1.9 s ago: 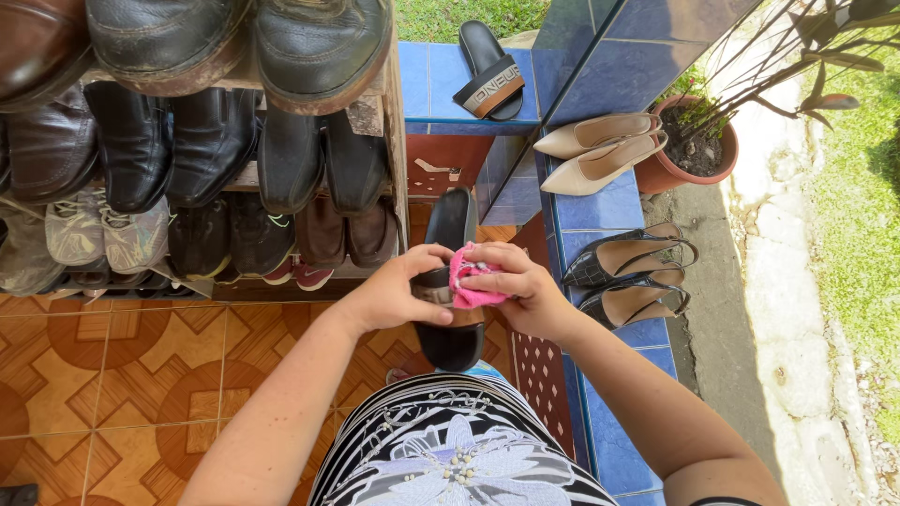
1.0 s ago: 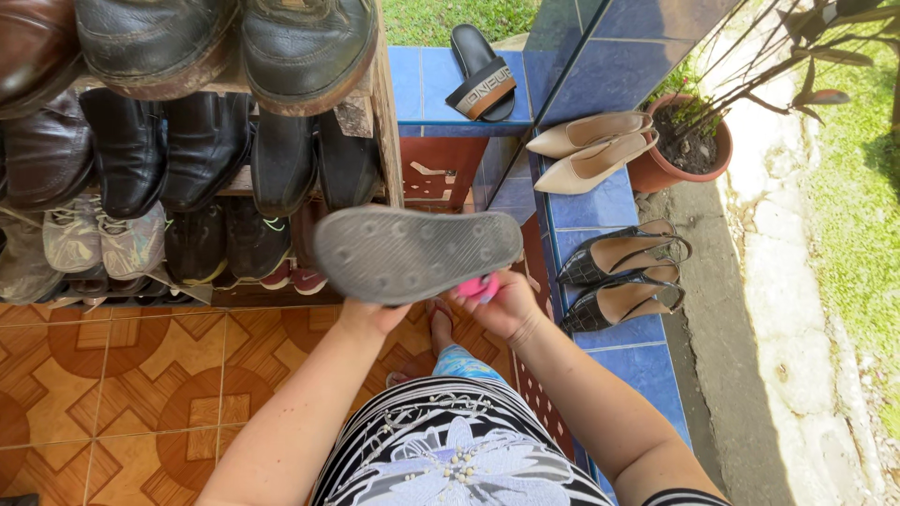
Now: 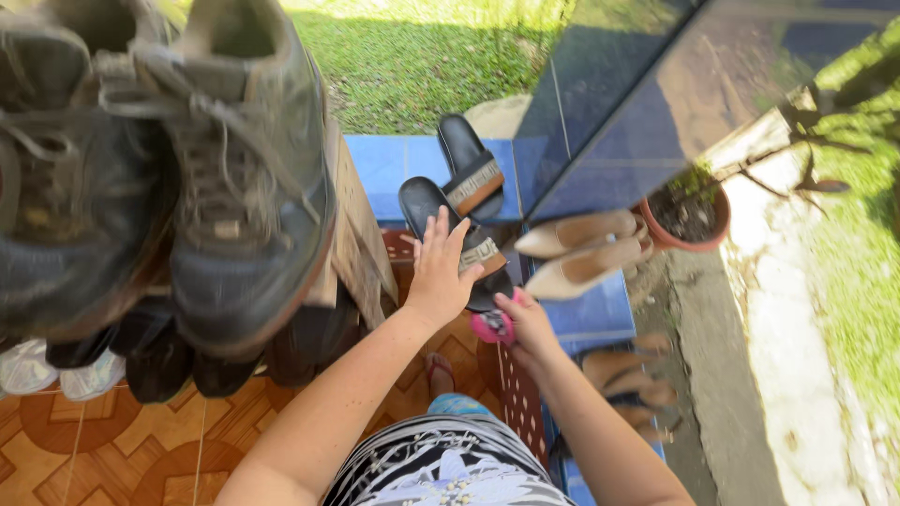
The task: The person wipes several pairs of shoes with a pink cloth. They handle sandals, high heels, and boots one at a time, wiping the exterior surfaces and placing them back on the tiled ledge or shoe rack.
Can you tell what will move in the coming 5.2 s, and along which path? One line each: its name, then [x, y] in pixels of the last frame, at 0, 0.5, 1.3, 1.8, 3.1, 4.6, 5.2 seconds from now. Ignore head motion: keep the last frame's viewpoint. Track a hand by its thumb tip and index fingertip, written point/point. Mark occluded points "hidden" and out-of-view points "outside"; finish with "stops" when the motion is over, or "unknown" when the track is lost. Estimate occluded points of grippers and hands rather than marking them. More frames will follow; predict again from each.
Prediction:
pink cloth: [495, 323] [399, 219] [480, 212] [464, 259] [468, 317] [440, 349] [426, 354]
black slide sandal with lettered strap: [456, 245] [369, 157] [371, 183] stops
black slide sandal with lettered strap: [470, 169] [470, 169] [471, 165] [450, 195] [426, 375] [391, 435] [378, 441]
left hand: [478, 269]/[465, 225] [443, 240]/[427, 212] [466, 241]/[450, 227] [453, 230]/[422, 230] [381, 405]/[385, 359] [337, 467]/[360, 424] [330, 472]/[346, 431]
right hand: [498, 297]/[493, 289] [396, 192]/[399, 196] [472, 217]/[511, 168] [461, 247]/[485, 219] [489, 342]/[473, 339] [453, 375]/[447, 369] [457, 390]/[419, 366]

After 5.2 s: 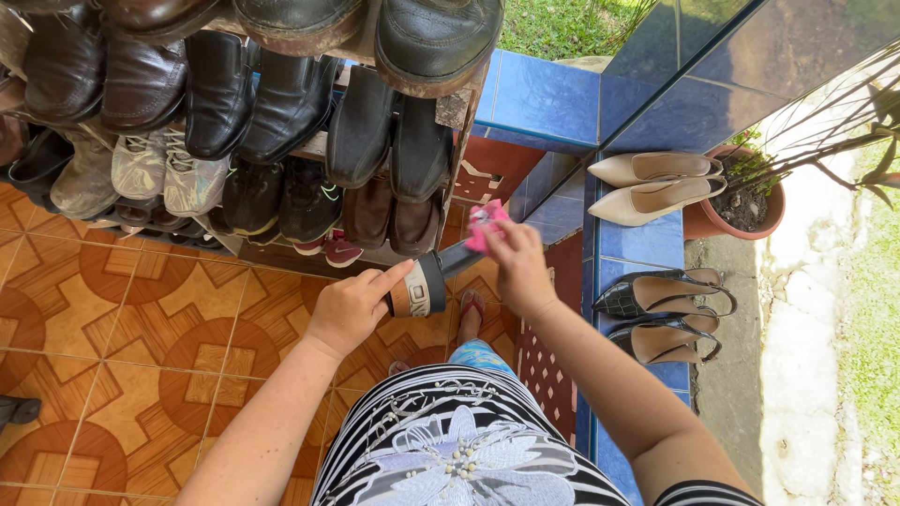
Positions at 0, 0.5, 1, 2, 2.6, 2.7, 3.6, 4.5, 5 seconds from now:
pink cloth: [485, 224] [520, 218] [526, 246] [479, 280] [531, 241] [524, 260] [546, 161] [517, 114] [504, 119]
black slide sandal with lettered strap: [433, 277] [449, 266] [485, 243] [492, 239] [495, 236] [494, 231] [526, 101] [486, 59] [474, 60]
left hand: [382, 301]/[408, 260] [390, 293]/[405, 253] [442, 270]/[445, 258] [454, 267]/[449, 240] [458, 267]/[455, 240] [457, 260]/[458, 232] [512, 121]/[511, 128] [477, 98]/[479, 107] [474, 95]/[454, 113]
right hand: [505, 266]/[477, 231] [517, 240]/[514, 227] [513, 269]/[515, 247] [496, 314]/[475, 285] [542, 282]/[532, 244] [522, 304]/[510, 273] [540, 143]/[535, 133] [507, 118]/[516, 78] [492, 119]/[502, 80]

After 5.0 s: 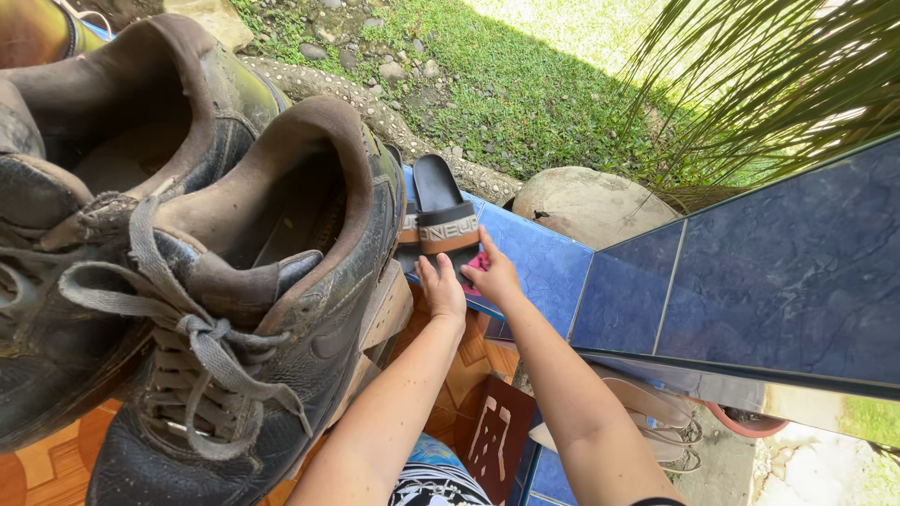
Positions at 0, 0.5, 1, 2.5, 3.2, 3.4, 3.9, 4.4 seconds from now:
pink cloth: [475, 273] [458, 287] [465, 425] outside outside outside outside outside
black slide sandal with lettered strap: [444, 219] [449, 263] stops
black slingback high heel: outside outside outside [585, 502] outside outside outside outside
left hand: [441, 251]/[419, 254] [454, 294]/[439, 285] [457, 397]/[460, 397] outside outside outside outside outside
right hand: [462, 271]/[483, 225] [458, 289]/[467, 264] [478, 423]/[471, 402] outside outside outside outside outside

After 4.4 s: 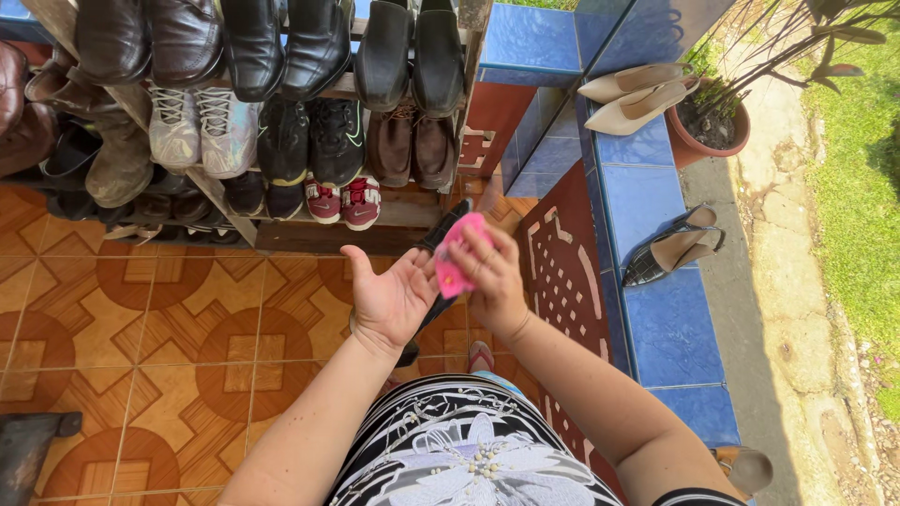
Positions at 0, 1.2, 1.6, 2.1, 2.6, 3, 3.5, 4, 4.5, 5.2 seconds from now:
pink cloth: [458, 254] [535, 229] [547, 205] [554, 202] [551, 222] [541, 230] [579, 203] [522, 197] [470, 291] [483, 258]
black slingback high heel: [429, 274] [480, 222] [491, 241] [488, 254] [480, 261] [508, 229] [526, 254] [494, 255] [478, 259] [485, 243]
left hand: [337, 240]/[428, 238] [462, 244]/[493, 210] [542, 313]/[525, 231] [540, 339]/[515, 252] [538, 317]/[523, 249] [488, 243]/[491, 255] [481, 248]/[495, 240] [494, 250]/[478, 240] [459, 232]/[456, 251] [466, 221]/[471, 258]
right hand: [465, 272]/[450, 247] [544, 231]/[542, 198] [557, 216]/[559, 180] [555, 219]/[546, 192] [552, 233]/[546, 218] [520, 246]/[530, 222] [578, 218]/[560, 204] [535, 213]/[527, 183] [489, 315]/[464, 301] [499, 278]/[478, 261]

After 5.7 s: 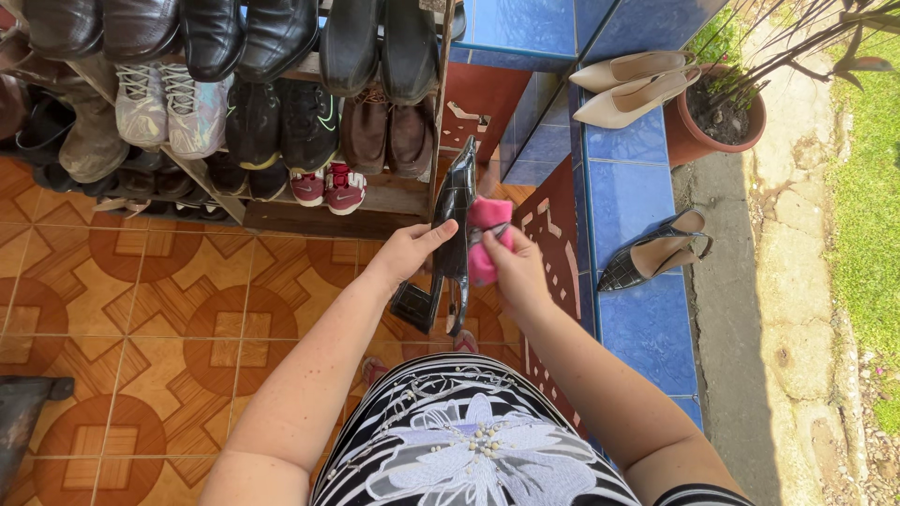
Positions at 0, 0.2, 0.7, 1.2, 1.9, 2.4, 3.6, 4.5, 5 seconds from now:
pink cloth: [487, 236] [457, 269] [445, 246] [463, 218] [447, 272] [441, 271] [558, 211] [571, 185] [567, 172]
black slingback high heel: [450, 239] [443, 239] [436, 236] [442, 243] [411, 211] [412, 218] [492, 165] [471, 151] [486, 132]
left hand: [450, 225]/[451, 248] [436, 219]/[449, 246] [405, 206]/[453, 228] [429, 221]/[448, 256] [371, 192]/[407, 211] [373, 195]/[425, 211] [520, 213]/[507, 185] [502, 192]/[483, 179] [510, 183]/[494, 167]
right hand: [487, 237]/[481, 225] [459, 282]/[446, 259] [437, 271]/[445, 239] [453, 232]/[453, 218] [472, 290]/[452, 273] [445, 296]/[438, 284] [546, 222]/[542, 203] [583, 191]/[581, 177] [579, 192]/[570, 169]

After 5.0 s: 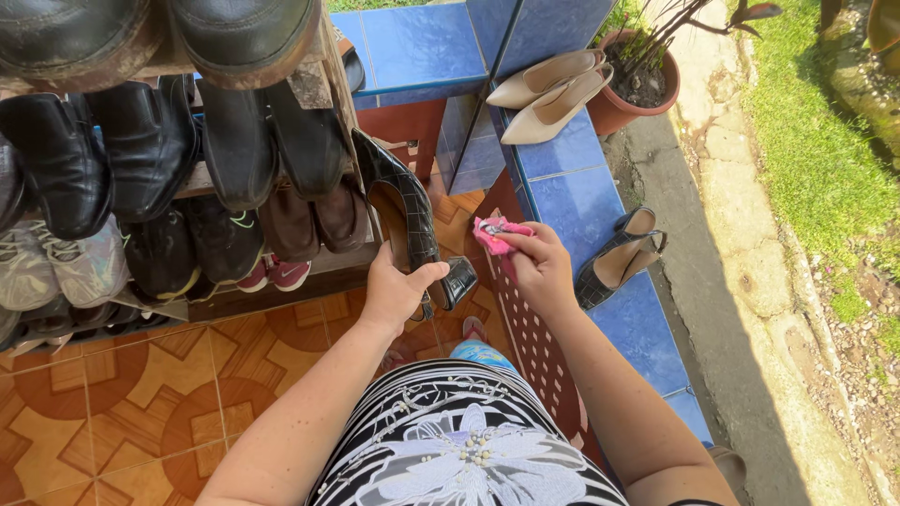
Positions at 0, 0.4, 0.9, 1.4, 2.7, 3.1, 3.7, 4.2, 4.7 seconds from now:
pink cloth: [498, 236] [486, 236] [474, 220] hidden [486, 209] [547, 228] [477, 174] [425, 79] [401, 129]
black slingback high heel: [405, 218] [417, 197] [413, 183] [471, 204] [473, 256] [500, 255] [435, 132] [386, 32] [376, 62]
left hand: [443, 266]/[424, 248] [461, 249]/[435, 230] [459, 229]/[431, 213] [479, 291]/[468, 222] [460, 296]/[445, 268] [450, 286]/[467, 242] [448, 190]/[446, 150] [428, 169]/[417, 137] [415, 177]/[403, 150]
right hand: [515, 253]/[500, 234] [486, 244]/[488, 238] [485, 261]/[471, 235] [487, 271]/[463, 264] [514, 238]/[489, 219] [545, 228]/[535, 224] [477, 154]/[468, 156] [425, 53]/[420, 57] [397, 102]/[401, 118]

